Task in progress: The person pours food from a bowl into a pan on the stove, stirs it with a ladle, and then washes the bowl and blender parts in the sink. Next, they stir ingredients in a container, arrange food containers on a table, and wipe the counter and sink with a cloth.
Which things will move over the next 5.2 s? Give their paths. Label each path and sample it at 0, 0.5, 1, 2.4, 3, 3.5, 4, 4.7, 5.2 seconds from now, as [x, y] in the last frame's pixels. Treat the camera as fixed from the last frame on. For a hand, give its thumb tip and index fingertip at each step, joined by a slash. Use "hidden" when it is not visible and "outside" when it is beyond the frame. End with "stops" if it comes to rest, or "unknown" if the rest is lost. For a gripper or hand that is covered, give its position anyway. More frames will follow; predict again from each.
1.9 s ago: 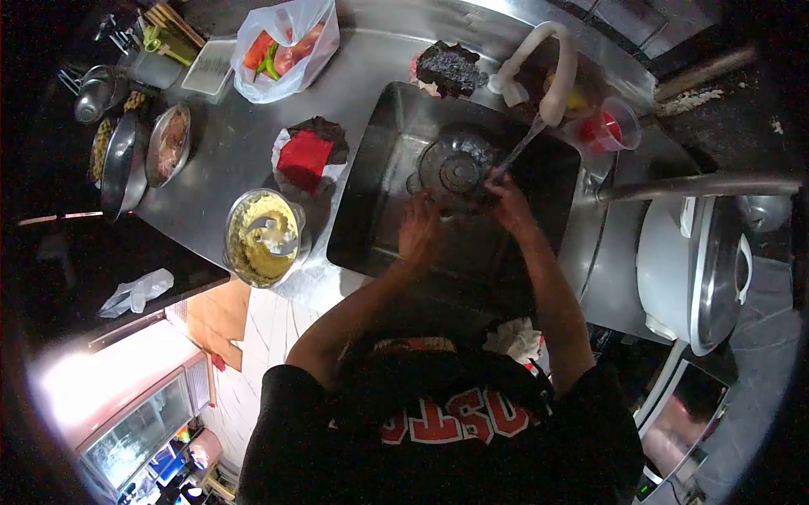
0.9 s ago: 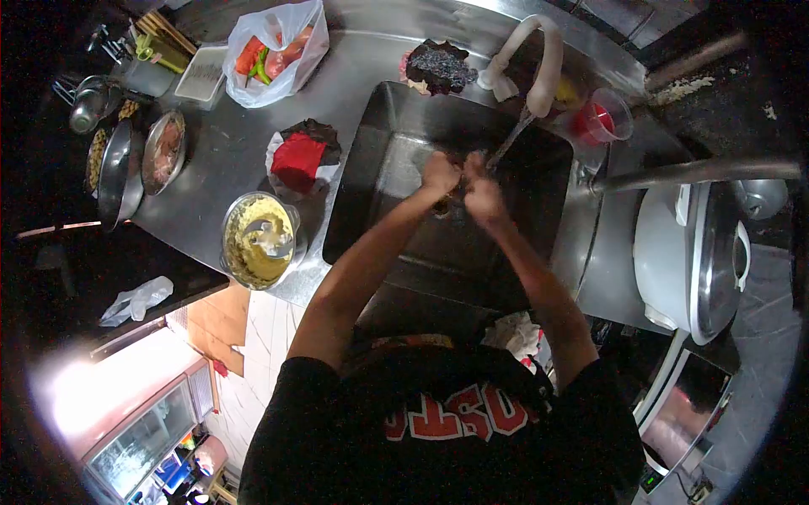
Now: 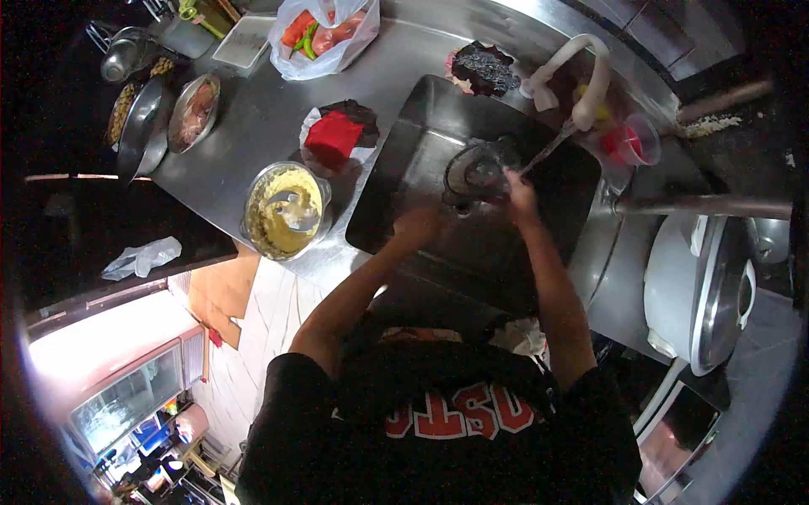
clear plastic chopper lid: [480, 174] [500, 194] [493, 240] [538, 248] [607, 266] stops
chopper blade assembly: [292, 210] [292, 210] [292, 210] [276, 202] [269, 209] [453, 189] [494, 171] [489, 167] [519, 153]
left hand: [445, 218]/[433, 215] [427, 235]/[422, 231] [281, 219]/[266, 208] [275, 213]/[260, 205] [249, 216]/[260, 206] [457, 193]/[449, 177] [498, 185]/[500, 177] [498, 178]/[490, 164] [522, 161]/[519, 144]
right hand: [505, 168]/[498, 167] [498, 217]/[504, 189] [488, 267]/[476, 242] [560, 257]/[570, 239] [609, 291]/[619, 286] [511, 182]/[507, 174] [515, 178]/[513, 171] [526, 167]/[522, 165] [559, 144]/[560, 143]

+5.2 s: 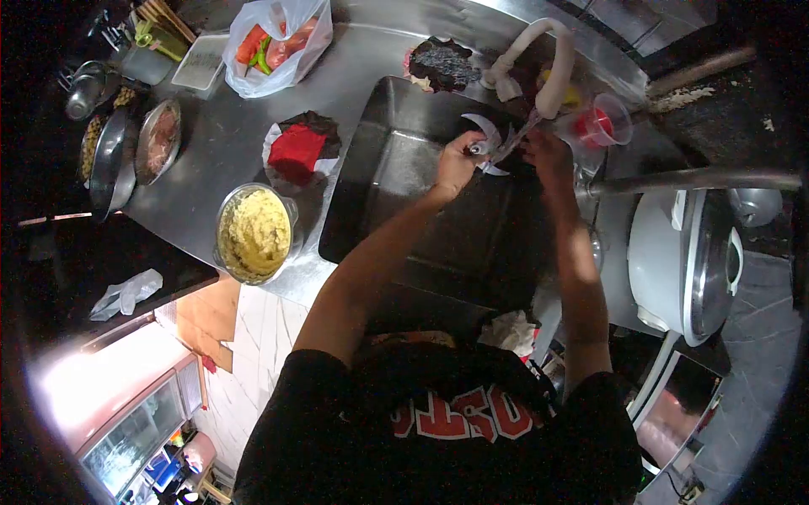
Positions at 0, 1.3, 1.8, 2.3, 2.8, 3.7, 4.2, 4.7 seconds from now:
chopper blade assembly: [485, 146] [504, 164] [455, 177] [482, 173] [469, 156] [463, 164] [482, 172] [448, 182]
left hand: [489, 155]/[484, 137] [508, 167]/[503, 152] [441, 160]/[453, 161] [481, 166]/[487, 158] [454, 144]/[465, 142] [453, 151]/[470, 152] [482, 185]/[488, 173] [452, 199]/[458, 186]
right hand: [526, 133]/[527, 132] [530, 127]/[524, 122] [506, 132]/[491, 140] [504, 137]/[493, 140] [515, 138]/[501, 141] [515, 137]/[499, 140] [516, 114]/[525, 102] [501, 76]/[514, 56]

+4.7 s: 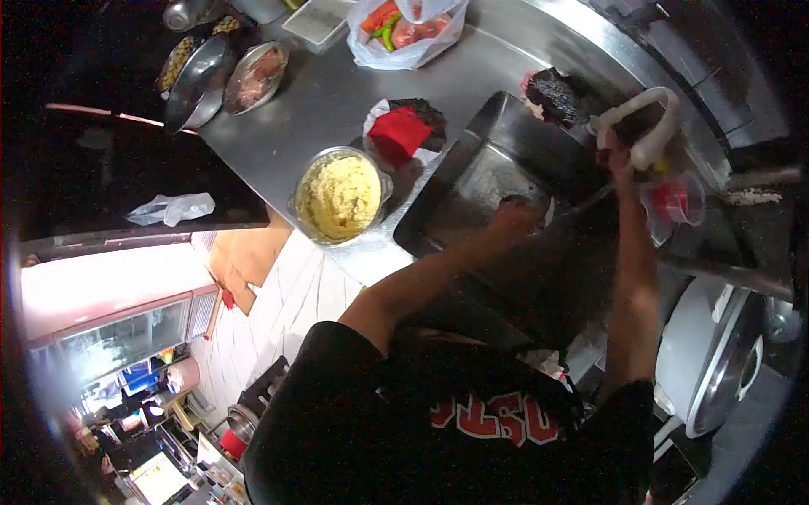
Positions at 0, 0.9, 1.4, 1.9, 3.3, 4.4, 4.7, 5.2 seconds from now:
chopper blade assembly: [533, 210] [597, 225] [564, 244] [541, 206] hidden hidden hidden hidden
steel chopper bowl of minced garlic: [340, 196] [340, 196] [340, 196] [340, 196] [340, 196] [348, 181] [370, 218] [490, 471]
left hand: [532, 227]/[541, 217] [585, 236]/[602, 224] [549, 253]/[567, 234] [547, 227]/[557, 228] unknown
right hand: [608, 128]/[624, 112] [519, 284]/[526, 268] [476, 282]/[483, 273] [470, 253]/[488, 238] [457, 284]/[481, 290] [453, 374]/[477, 372] [421, 404]/[449, 406] outside/[481, 487]

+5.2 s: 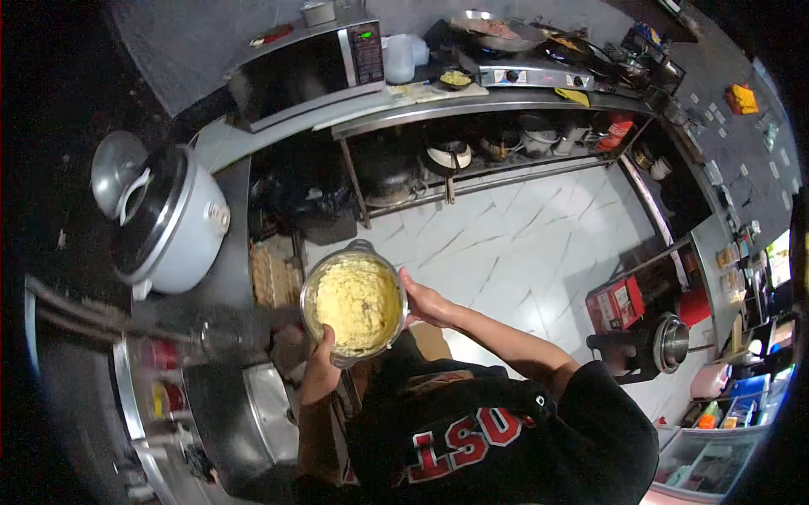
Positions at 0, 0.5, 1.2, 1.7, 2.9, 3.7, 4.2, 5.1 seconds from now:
steel chopper bowl of minced garlic: [354, 304] [382, 131] [415, 75] [415, 70] [410, 73] stops
small black bowl: [455, 80] [455, 80] [454, 73] [442, 61] stops
metal spoon: hidden hidden [461, 77] hidden [432, 76] [419, 67] [410, 62] [419, 72]
left hand: [333, 329]/[339, 315] [358, 141]/[375, 146] [406, 78]/[407, 87] [396, 73]/[397, 76] [395, 85]/[391, 85] stops
right hand: [404, 268]/[383, 273] [446, 180]/[446, 175] [471, 75]/[472, 75] [475, 65]/[474, 63] [434, 73]/[437, 73] [406, 54]/[407, 56] [415, 65]/[417, 67] [428, 70]/[429, 71]

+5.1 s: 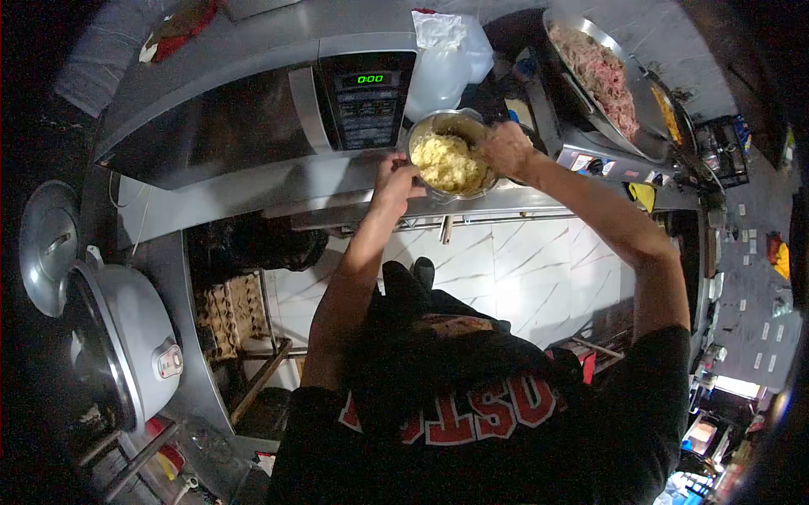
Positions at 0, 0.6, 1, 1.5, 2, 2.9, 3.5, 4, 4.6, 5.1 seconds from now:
metal spoon: [470, 149] [464, 154] [461, 152] hidden hidden [461, 152] [436, 166] [454, 177] [465, 159] [474, 144]
left hand: [417, 166]/[406, 154] [417, 166]/[406, 154] [418, 165]/[407, 153] [418, 162]/[405, 153] [417, 164]/[406, 154] [418, 164]/[404, 152] [415, 163]/[407, 153] [416, 164]/[407, 155] [414, 164]/[406, 155] [413, 149]/[408, 143]
right hand: [489, 153]/[489, 150] [478, 151]/[483, 142] [476, 149]/[477, 147] [503, 153]/[503, 150] [494, 126]/[487, 117] [474, 148]/[478, 140] [467, 167]/[457, 151] [481, 166]/[488, 166] [501, 163]/[502, 157] [499, 144]/[499, 143]

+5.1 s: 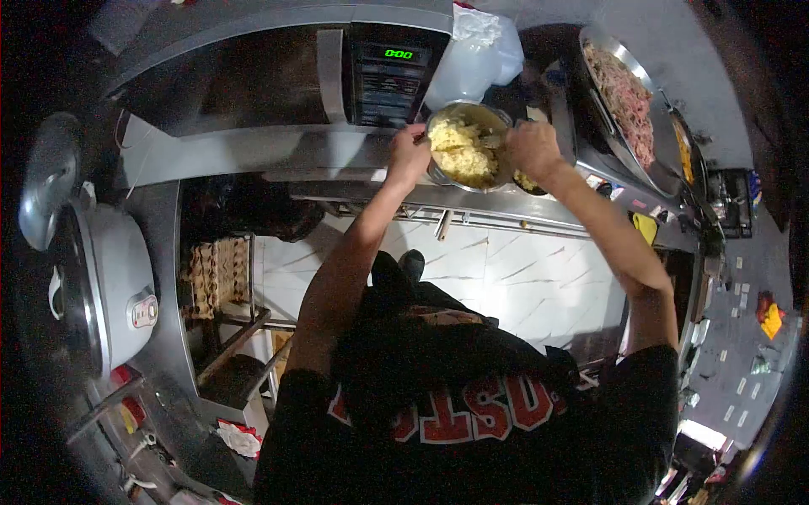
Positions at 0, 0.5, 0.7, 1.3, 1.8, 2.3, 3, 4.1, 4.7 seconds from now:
clear plastic chopper lid: [167, 404] [167, 404] [167, 404] [170, 404] [188, 454] [505, 204] [522, 133] [510, 148] [525, 147]
small black bowl: [530, 179] [530, 179] [530, 179] [530, 179] [530, 179] [530, 179] [530, 179] [526, 163] [552, 211]
left hand: [428, 136]/[424, 129] [455, 176]/[443, 152] [389, 214]/[372, 205] [188, 411]/[183, 418] [183, 442]/[171, 444] [494, 244]/[520, 220] [509, 174]/[519, 139] [499, 197]/[518, 167] [549, 188]/[540, 170]
right hand: [515, 146]/[516, 145] [480, 149]/[480, 142] [484, 155]/[483, 142] [440, 297]/[438, 276] [479, 311]/[479, 300] [536, 259]/[539, 244] [494, 165]/[487, 157] [548, 186]/[548, 178] [591, 240]/[581, 224]

